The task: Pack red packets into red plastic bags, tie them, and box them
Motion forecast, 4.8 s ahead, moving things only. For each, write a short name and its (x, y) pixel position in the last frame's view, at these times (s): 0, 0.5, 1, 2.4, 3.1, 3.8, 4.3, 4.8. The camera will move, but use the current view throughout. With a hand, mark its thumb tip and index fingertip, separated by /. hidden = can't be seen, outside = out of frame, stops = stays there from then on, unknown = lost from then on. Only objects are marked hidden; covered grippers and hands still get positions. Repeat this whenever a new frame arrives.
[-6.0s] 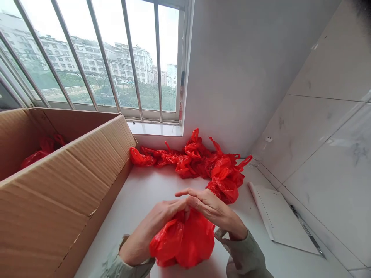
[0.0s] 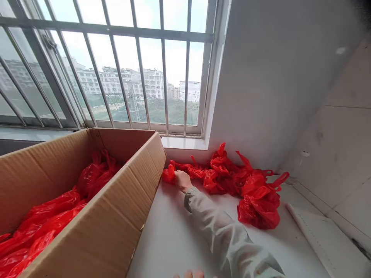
red plastic bag of packets: (169, 175) (227, 239) (225, 231) (219, 216) (218, 218) (215, 223) (214, 231) (215, 224)
right hand: (174, 181)/(172, 178) (224, 217)/(220, 220) (230, 234)/(220, 219) (247, 203)/(246, 198) (235, 208)/(226, 198) (235, 227)/(234, 233) (228, 245)/(222, 214) unknown

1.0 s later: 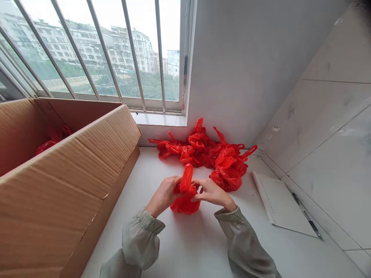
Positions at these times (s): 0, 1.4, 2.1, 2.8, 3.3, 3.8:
red plastic bag of packets: (185, 198) (181, 187) (179, 188) (175, 193) (174, 199) (174, 193)
left hand: (192, 190)/(184, 194) (159, 170)/(160, 172) (161, 172)/(167, 176) (154, 179)/(162, 184) (137, 209)/(156, 216) (180, 211)/(189, 221)
right hand: (192, 199)/(186, 189) (211, 174)/(211, 171) (199, 179)/(192, 171) (196, 194)/(194, 199) (190, 208)/(189, 185) unknown

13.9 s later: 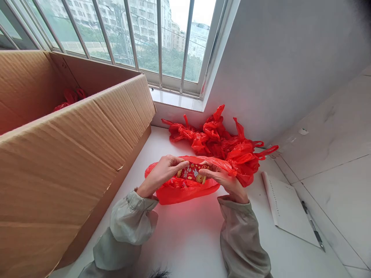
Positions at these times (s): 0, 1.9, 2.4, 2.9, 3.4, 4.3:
red plastic bag of packets: (188, 184) (188, 181) (186, 183) (184, 185) (191, 177) (212, 185)
red and gold packet: (192, 173) (186, 177) (186, 177) (186, 177) hidden hidden
left hand: (193, 163)/(181, 176) (171, 207)/(176, 202) unknown

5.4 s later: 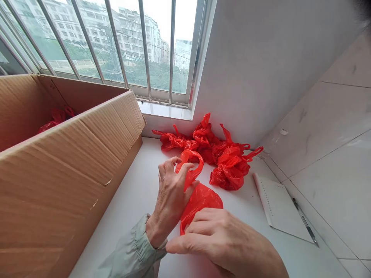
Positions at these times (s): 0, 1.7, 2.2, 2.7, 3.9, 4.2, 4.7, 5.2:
red plastic bag of packets: (199, 199) (199, 202) (195, 201) (194, 210) (187, 208) (184, 217) (185, 204) (181, 202)
left hand: (194, 178)/(195, 168) (190, 187)/(186, 195) (186, 161)/(177, 170) (194, 214)/(190, 210) (189, 196)/(188, 199) (183, 179)/(186, 183) (186, 184)/(186, 187) (162, 187)/(167, 182)
right hand: (190, 256)/(168, 256) (223, 175)/(222, 182) (223, 165)/(226, 171) (192, 181)/(189, 186) (193, 173)/(182, 173) (191, 187)/(179, 180) (193, 180)/(197, 179) (213, 180)/(214, 181)

